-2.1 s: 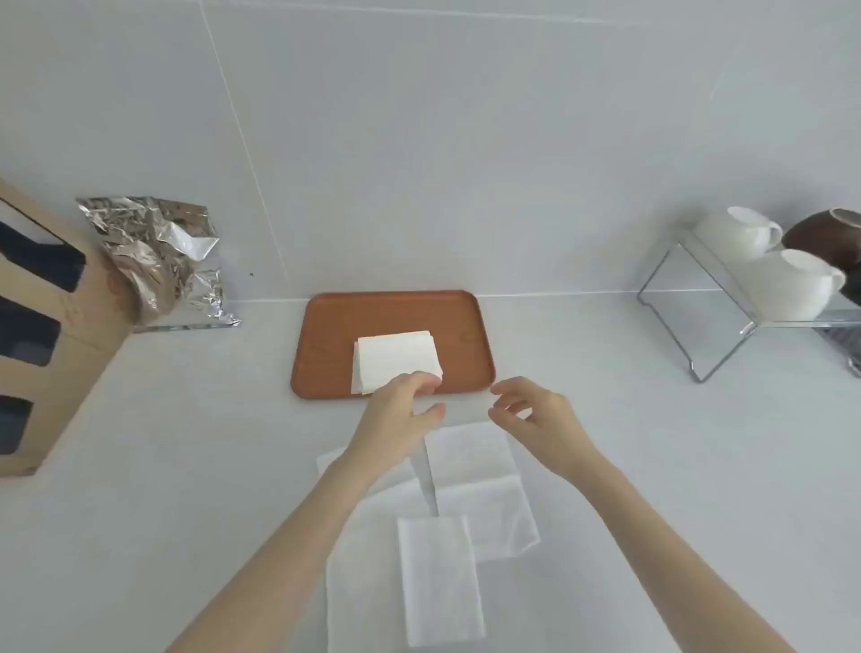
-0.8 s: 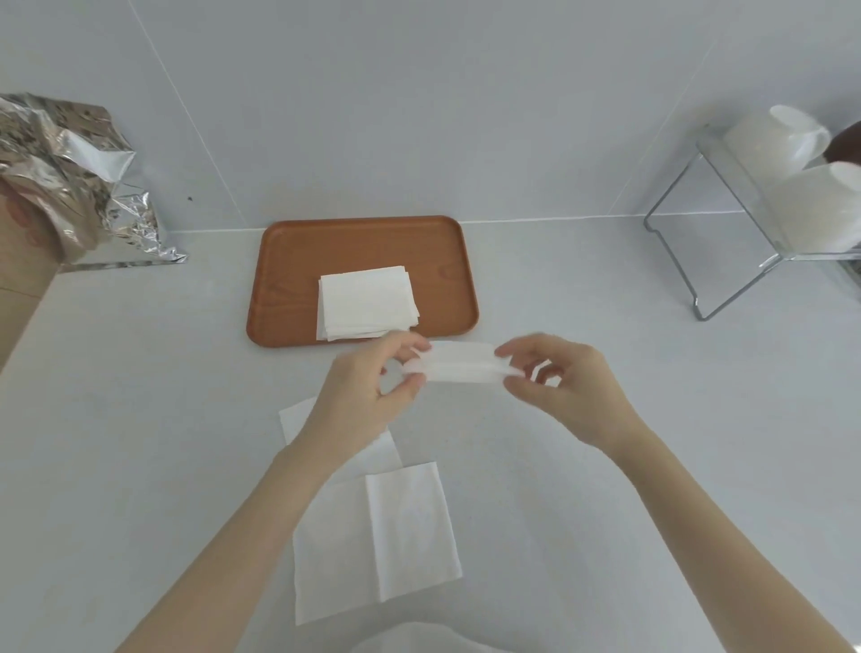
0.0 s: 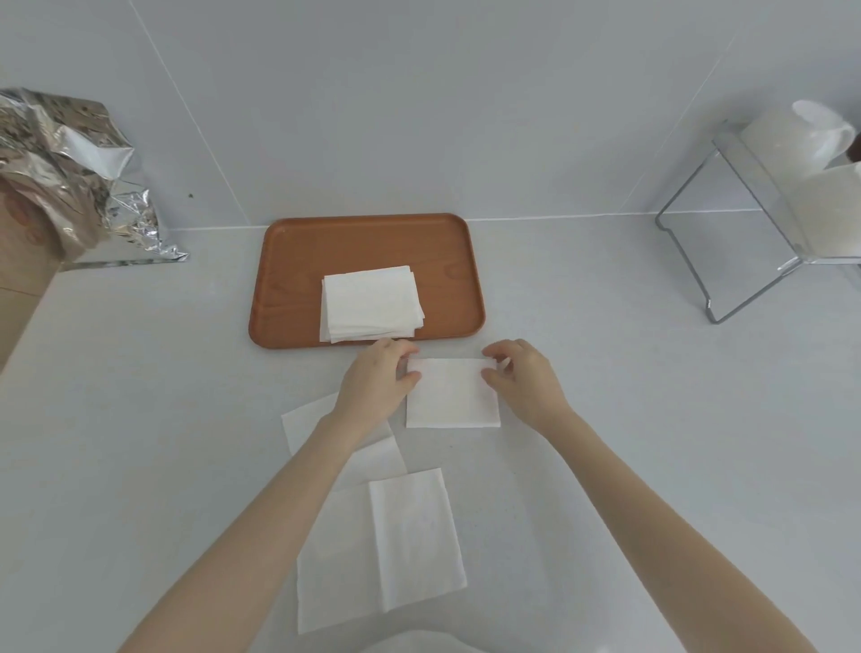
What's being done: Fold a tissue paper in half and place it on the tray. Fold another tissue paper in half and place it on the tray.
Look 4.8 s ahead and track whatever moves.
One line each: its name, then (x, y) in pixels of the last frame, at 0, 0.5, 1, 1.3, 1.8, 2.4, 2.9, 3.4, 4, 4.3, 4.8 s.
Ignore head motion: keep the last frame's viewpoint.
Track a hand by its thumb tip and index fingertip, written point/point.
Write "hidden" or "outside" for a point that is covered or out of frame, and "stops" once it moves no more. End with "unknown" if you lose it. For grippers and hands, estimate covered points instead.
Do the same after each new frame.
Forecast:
white tissue paper: (452, 393) (450, 394) (445, 385) (416, 341) (367, 293) (359, 292) stops
white tissue paper: (361, 454) (361, 454) (361, 454) (361, 454) (361, 454) (361, 454) (340, 441) (320, 356) (356, 455) (348, 431) (351, 432)
left hand: (417, 374)/(417, 350) (420, 425)/(419, 418) (425, 412)/(420, 393) (380, 330)/(386, 341) (332, 271)/(336, 271) (326, 325)/(328, 319) (291, 405)/(293, 407) (279, 342)/(287, 326) (328, 490)/(335, 500) (302, 413)/(309, 411) (331, 474)/(327, 457)
right hand: (489, 372)/(486, 355) (493, 434)/(491, 424) (486, 371)/(478, 375) (450, 298)/(442, 301) (401, 259)/(393, 261) (389, 315)/(383, 318) (372, 381)/(370, 387) (401, 329)/(385, 309) (417, 478)/(406, 485) (393, 387)/(387, 394) (398, 441)/(391, 426)

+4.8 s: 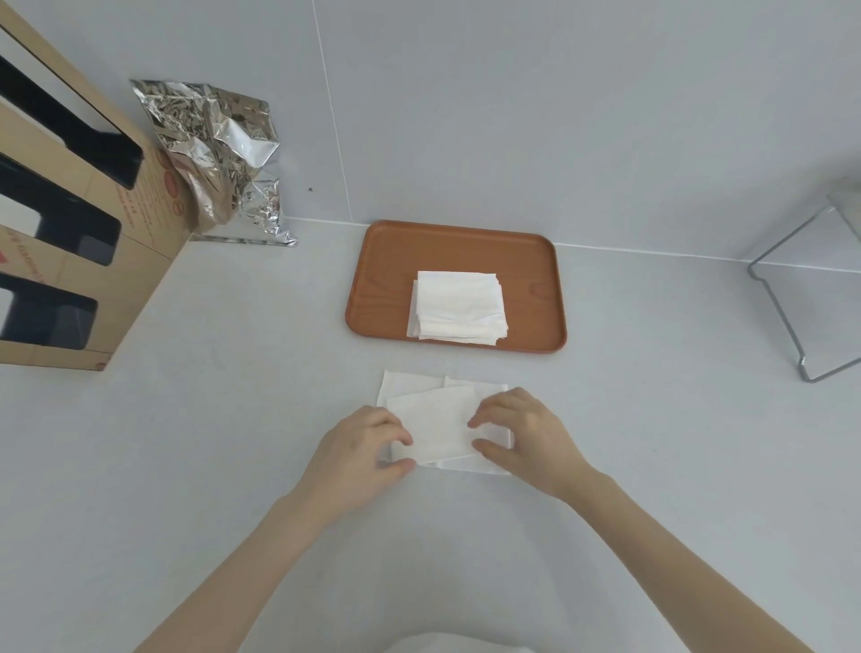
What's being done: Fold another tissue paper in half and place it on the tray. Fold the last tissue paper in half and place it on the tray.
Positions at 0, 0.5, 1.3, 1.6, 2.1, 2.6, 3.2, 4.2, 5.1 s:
white tissue paper: (435, 424) (435, 417) (460, 295) stops
white tissue paper: (447, 421) (447, 421) (447, 421) (447, 421) (447, 421) (476, 415) (621, 389) (464, 406) (477, 377)
left hand: (412, 460)/(410, 444) (405, 448)/(408, 450) (426, 267)/(432, 269) (427, 267)/(428, 263) (503, 371)/(513, 370) (497, 391)/(493, 392) (444, 373)/(453, 368) (413, 400)/(416, 370) (419, 400)/(430, 405)
right hand: (477, 441)/(471, 426) (483, 445)/(479, 444) (495, 267)/(487, 268) (495, 275)/(493, 265) (511, 419)/(511, 423) (513, 454)/(516, 463) (553, 391)/(546, 388) (494, 392)/(496, 375) (506, 407)/(501, 409)

